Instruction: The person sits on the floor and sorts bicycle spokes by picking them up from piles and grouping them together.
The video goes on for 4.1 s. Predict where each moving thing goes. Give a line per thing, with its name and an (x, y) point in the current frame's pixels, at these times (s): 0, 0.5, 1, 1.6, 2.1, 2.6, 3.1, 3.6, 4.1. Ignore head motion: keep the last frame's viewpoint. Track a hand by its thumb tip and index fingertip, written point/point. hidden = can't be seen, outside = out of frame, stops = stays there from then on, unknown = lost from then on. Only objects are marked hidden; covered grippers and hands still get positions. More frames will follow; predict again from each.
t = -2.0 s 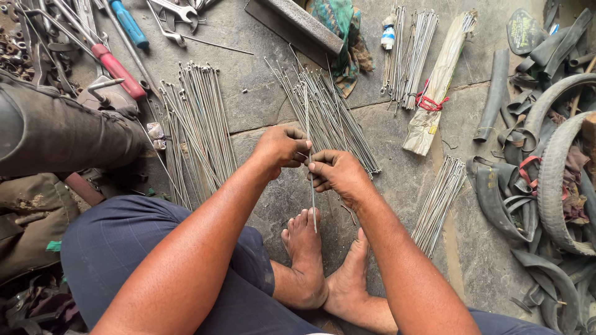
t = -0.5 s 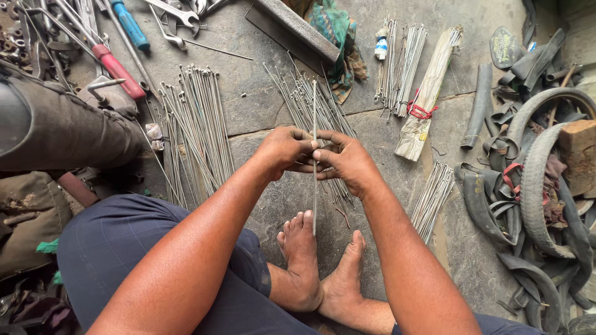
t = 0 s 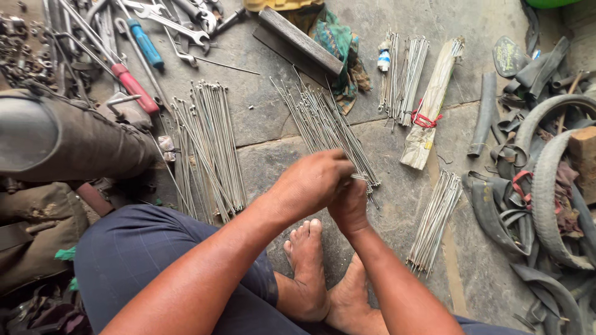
single metal spoke: (355, 176) (305, 134) (272, 120) (280, 169) (288, 175) (302, 181) (302, 178) stops
left hand: (345, 182)/(346, 174) (307, 131)/(310, 132) (274, 106)/(276, 110) (284, 146)/(282, 154) (291, 150)/(293, 155) (305, 151)/(310, 156) (304, 148)/(310, 151) (305, 141)/(312, 146) (306, 144)/(316, 145)
right hand: (326, 177)/(330, 178) (378, 176)/(377, 170) (323, 215)/(331, 210) (316, 225)/(318, 224) (317, 216)/(311, 212) (310, 219)/(307, 217) (311, 225)/(300, 218) (312, 225)/(300, 217) (317, 222)/(308, 215)

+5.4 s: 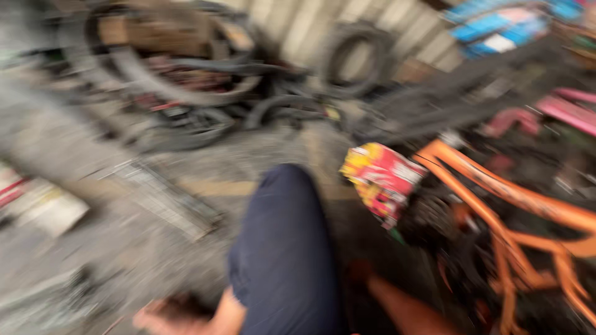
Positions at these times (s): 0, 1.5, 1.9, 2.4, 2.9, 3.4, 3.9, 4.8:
single metal spoke: hidden (152, 211) (189, 147) (213, 103) hidden hidden hidden hidden
tied bundle of metal spokes: hidden hidden hidden hidden (2, 153) (2, 153) outside outside
left hand: (19, 263)/(22, 260) (66, 207)/(76, 192) (29, 224)/(30, 210) (83, 247)/(84, 244) (83, 240)/(83, 238) (65, 235)/(65, 238) (66, 234)/(65, 235) (53, 230)/(46, 220)
right hand: (350, 256)/(352, 260) (320, 119)/(309, 109) (138, 180)/(127, 183) (219, 111)/(223, 110) (200, 122)/(216, 107) (88, 159)/(79, 150) (78, 157)/(71, 144) (38, 187)/(49, 184)

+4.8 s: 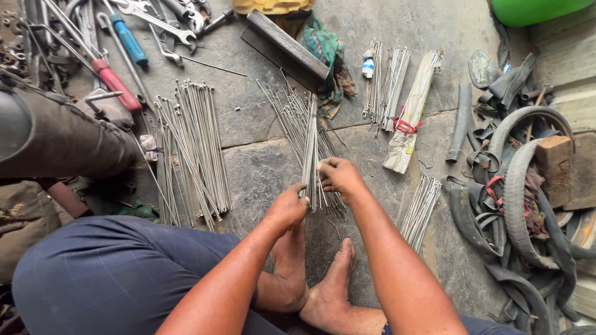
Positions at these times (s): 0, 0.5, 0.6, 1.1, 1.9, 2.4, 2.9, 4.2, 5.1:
tied bundle of metal spokes: (312, 154) (311, 153) (310, 151) (324, 155) (320, 151) (346, 187) (354, 259) (342, 262) (337, 255)
single metal spoke: hidden hidden hidden hidden hidden hidden hidden (357, 270) (375, 241)
left hand: (305, 200)/(303, 185) (300, 202)/(302, 189) (299, 203)/(301, 189) (299, 194)/(300, 182) (317, 192)/(306, 168) (324, 195)/(322, 190) (336, 201)/(340, 189) (336, 212)/(343, 198) (329, 207)/(334, 194)
right hand: (319, 165)/(318, 165) (304, 151)/(318, 150) (308, 152)/(316, 153) (325, 147)/(325, 150) (324, 148)/(321, 145) (344, 174)/(335, 165) (346, 241)/(334, 228) (368, 224)/(365, 224) (393, 217)/(386, 211)

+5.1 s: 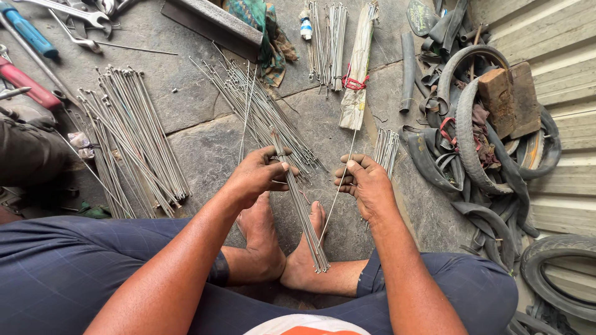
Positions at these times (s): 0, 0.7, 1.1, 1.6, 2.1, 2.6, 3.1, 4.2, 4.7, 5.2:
tied bundle of metal spokes: (300, 205) (298, 201) (303, 200) (306, 199) (303, 185) (308, 181) (330, 199) (401, 122) (371, 129) (317, 171)
left hand: (286, 164)/(291, 153) (286, 164)/(291, 156) (286, 161)/(290, 153) (287, 159)/(294, 147) (294, 158)/(298, 153) (292, 154)/(292, 151) (288, 147)/(292, 152) (289, 168)/(285, 183) (294, 181)/(286, 182) (314, 199)/(317, 202)
right hand: (350, 162)/(343, 159) (332, 190)/(324, 170) (323, 196)/(313, 178) (324, 197)/(314, 179) (312, 193)/(301, 168) (315, 208)/(321, 190) (379, 212)/(338, 193) (382, 104)/(369, 119) (354, 118)/(347, 130) (312, 163)/(310, 168)

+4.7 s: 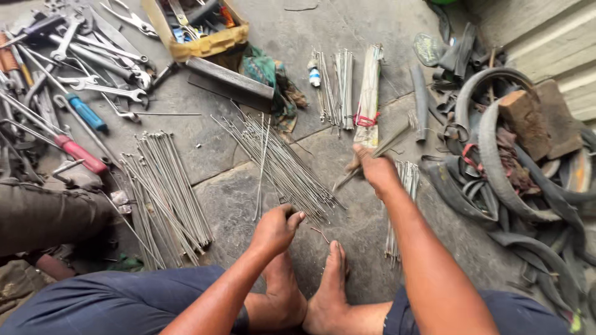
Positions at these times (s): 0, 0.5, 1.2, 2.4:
tied bundle of metal spokes: (375, 154) (322, 203) (320, 223) (312, 225)
left hand: (303, 213)/(296, 215) (322, 231)/(327, 233) (319, 234)/(324, 238) (312, 236)/(319, 230)
right hand: (357, 146)/(351, 157) (315, 197)/(315, 201) (323, 207)/(321, 215) (318, 208)/(316, 216)

